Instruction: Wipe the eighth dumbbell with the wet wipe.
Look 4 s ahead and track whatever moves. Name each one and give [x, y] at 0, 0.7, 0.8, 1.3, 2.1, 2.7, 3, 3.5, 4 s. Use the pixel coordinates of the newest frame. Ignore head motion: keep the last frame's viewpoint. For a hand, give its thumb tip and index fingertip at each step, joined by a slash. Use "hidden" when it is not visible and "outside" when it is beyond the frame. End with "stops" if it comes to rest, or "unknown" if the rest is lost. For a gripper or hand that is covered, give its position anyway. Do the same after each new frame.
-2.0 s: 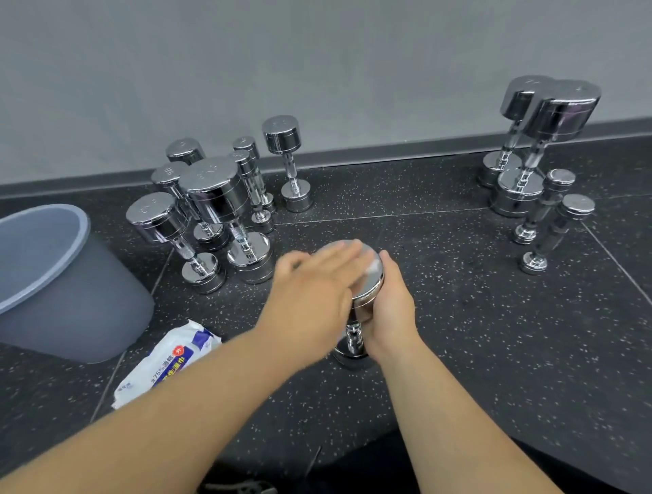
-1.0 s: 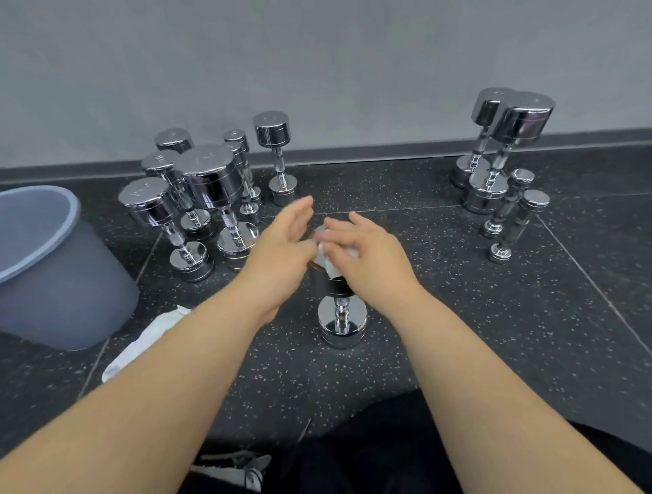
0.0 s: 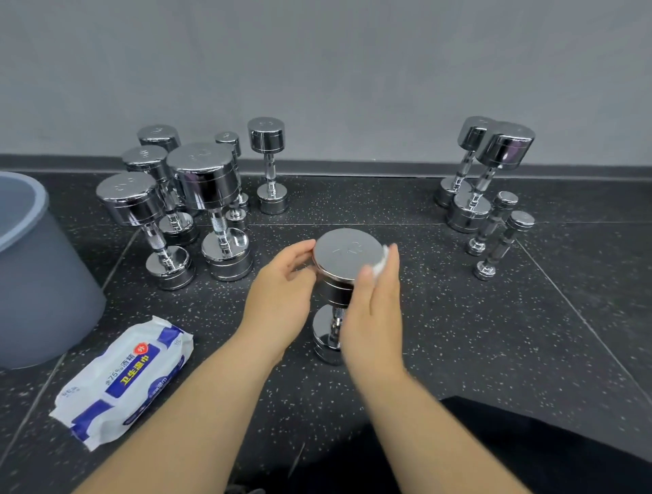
crumpled white wet wipe: [379, 264] hidden hidden hidden [338, 236] [314, 281] [313, 259] [322, 238] [308, 259]
left hand: [313, 268]/[323, 237] [292, 278]/[307, 258] [294, 279]/[309, 257] [313, 274]/[324, 255] [299, 271]/[315, 256] [314, 267]/[329, 276] [317, 253]/[337, 252] [313, 241]/[318, 219] [309, 278]/[322, 283]
right hand: [364, 266]/[385, 239] [339, 236]/[326, 218] [347, 226]/[340, 216] [367, 202]/[343, 246] [310, 194]/[318, 243] [381, 235]/[358, 248] [374, 239]/[350, 245] stops

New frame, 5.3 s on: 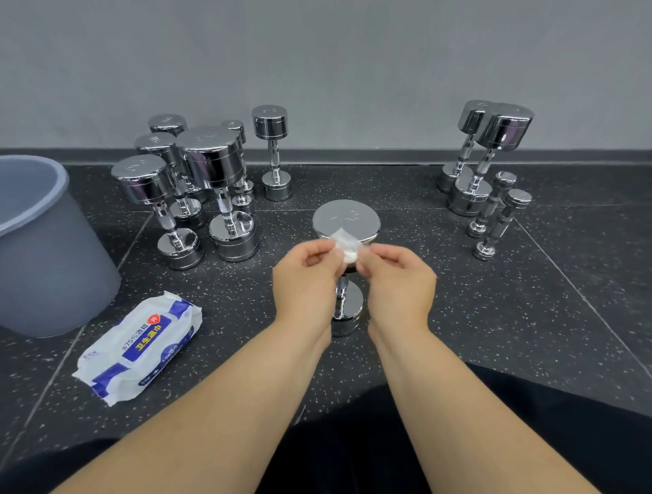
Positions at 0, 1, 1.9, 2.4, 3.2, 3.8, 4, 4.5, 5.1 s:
medium chrome dumbbell: [346, 270] [342, 263] [344, 264] [344, 263] [342, 264] [342, 261] [338, 260] [312, 228] [307, 189]
crumpled white wet wipe: [347, 245] [317, 266] [382, 236] [375, 246] hidden hidden hidden hidden hidden
left hand: [337, 259]/[335, 249] [314, 258]/[312, 252] [325, 271]/[324, 241] [325, 250]/[330, 214] [334, 219]/[340, 232] [338, 221]/[351, 237] [332, 224]/[342, 241] [308, 201]/[309, 214] [306, 167]/[304, 177]
right hand: [360, 261]/[364, 253] [350, 280]/[341, 257] [376, 251]/[384, 243] [375, 243]/[369, 237] [356, 209]/[349, 215] [363, 214]/[343, 230] [357, 215]/[335, 226] [317, 189]/[312, 186] [313, 156]/[301, 161]

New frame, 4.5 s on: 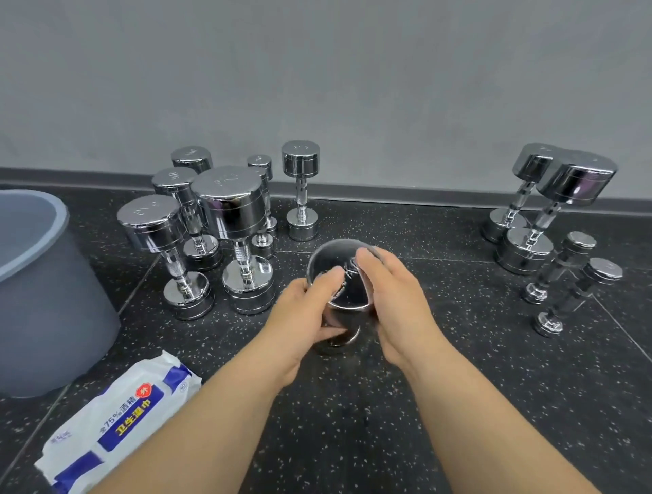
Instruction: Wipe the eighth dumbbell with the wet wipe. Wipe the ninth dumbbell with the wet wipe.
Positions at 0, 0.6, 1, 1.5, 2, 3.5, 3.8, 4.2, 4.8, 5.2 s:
medium chrome dumbbell: [342, 297] [338, 243] [311, 216] stops
small chrome dumbbell: [575, 297] [575, 297] [575, 297] [575, 297] [575, 297] [351, 381] [353, 386] [351, 394] [351, 422] [348, 354]
crumpled white wet wipe: hidden hidden hidden [342, 212] hidden [376, 371] [393, 354] [364, 353] [348, 325] [337, 305]
left hand: [341, 271]/[341, 282] [340, 221]/[336, 230] [306, 169]/[306, 180] [310, 171]/[314, 192] [560, 210]/[568, 222] [365, 367]/[357, 347] [362, 365]/[359, 336] [354, 342]/[362, 340] [356, 342]/[368, 328] [335, 292]/[341, 306]
right hand: [354, 255]/[347, 250] [349, 208]/[333, 213] [310, 163]/[308, 172] [330, 169]/[327, 189] [602, 196]/[579, 195] [388, 392]/[363, 343] [384, 351]/[389, 339] [382, 351]/[371, 322] [347, 382]/[341, 387] [334, 354]/[338, 353]

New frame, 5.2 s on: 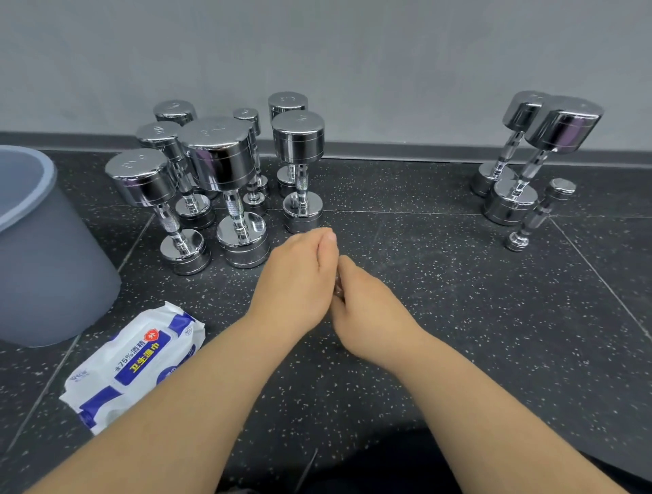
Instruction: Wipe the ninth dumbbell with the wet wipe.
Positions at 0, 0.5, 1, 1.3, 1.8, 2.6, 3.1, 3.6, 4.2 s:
small chrome dumbbell: [338, 289] [349, 290] [344, 259] [337, 264] [347, 276] [349, 284] [356, 282] [350, 259] [353, 266]
crumpled white wet wipe: [327, 244] [312, 218] [329, 230] [327, 231] [341, 245] [345, 264] [317, 239] [327, 240] [325, 225]
left hand: [325, 232]/[331, 248] [317, 209]/[314, 206] [340, 230]/[344, 215] [333, 239]/[336, 217] [341, 244]/[349, 228] [349, 265]/[367, 257] [348, 228]/[325, 234] [339, 226]/[333, 238] [328, 223]/[356, 227]
right hand: [325, 289]/[329, 288] [322, 264]/[329, 266] [341, 274]/[342, 265] [329, 278]/[337, 273] [333, 285]/[335, 281] [338, 287]/[335, 284] [337, 270]/[343, 279] [343, 263]/[338, 263] [335, 267]/[331, 256]

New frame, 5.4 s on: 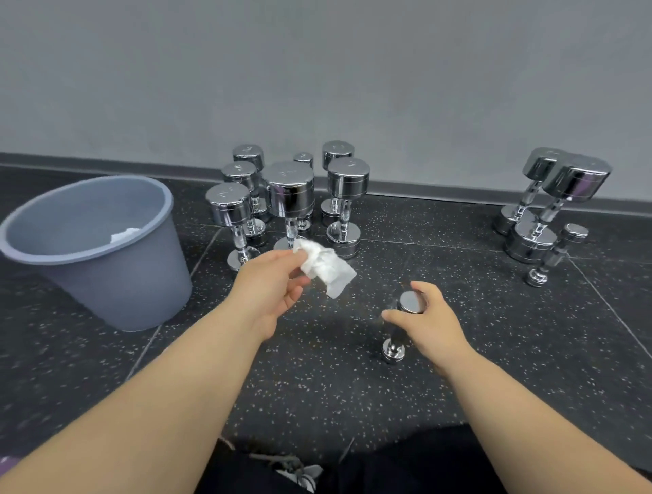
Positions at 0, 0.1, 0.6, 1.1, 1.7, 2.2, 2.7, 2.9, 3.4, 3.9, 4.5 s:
crumpled white wet wipe: [326, 267] [317, 263] [156, 204] hidden hidden hidden hidden hidden hidden hidden hidden
left hand: [305, 254]/[305, 254] [292, 251]/[293, 251] [141, 215]/[148, 202] [91, 212]/[90, 194] [226, 347]/[209, 330] [170, 321]/[180, 303] [214, 352]/[212, 348] [189, 345]/[189, 352] [193, 354]/[189, 355] [194, 347]/[192, 352] [197, 337]/[198, 343]
right hand: [379, 311]/[406, 280] [378, 302]/[409, 278] [163, 208]/[164, 191] [178, 219]/[168, 203] [242, 327]/[230, 314] [235, 335]/[231, 320] [232, 334]/[224, 330] [223, 334]/[223, 342] [213, 346]/[211, 340] [213, 332]/[220, 335] [220, 316]/[216, 317]

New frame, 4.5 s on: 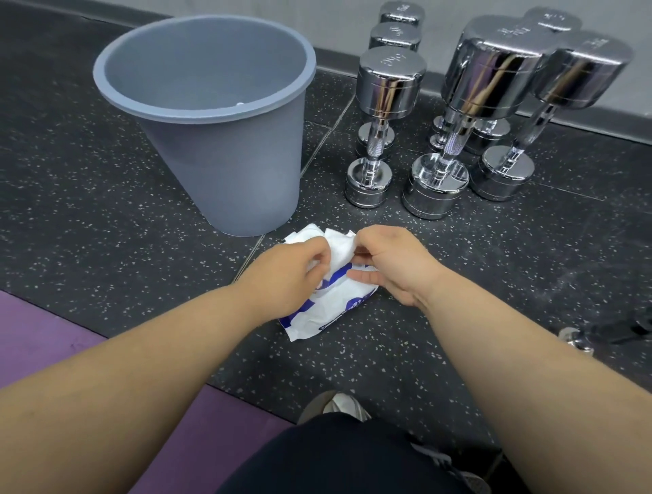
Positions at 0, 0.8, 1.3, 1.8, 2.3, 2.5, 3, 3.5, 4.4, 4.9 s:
fresh white wet wipe: [338, 250] [337, 250] [337, 250] [334, 245] [337, 249] [338, 249] [348, 245] [353, 253] [385, 254] [390, 275]
left hand: [320, 264]/[321, 272] [331, 262]/[332, 240] [324, 239]/[311, 266] [343, 249]/[341, 237] [345, 249]/[341, 248] [332, 240]/[332, 245] [357, 244]/[355, 248] [302, 235]/[321, 241] [324, 269]/[335, 283] [348, 295]/[329, 284]
right hand: [349, 244]/[346, 244] [364, 246]/[356, 230] [358, 256]/[363, 250] [350, 243]/[358, 242] [347, 246]/[346, 251] [364, 245]/[360, 250] [358, 246]/[355, 244] [391, 254]/[387, 249] [391, 239]/[390, 232] [389, 232]/[380, 247]

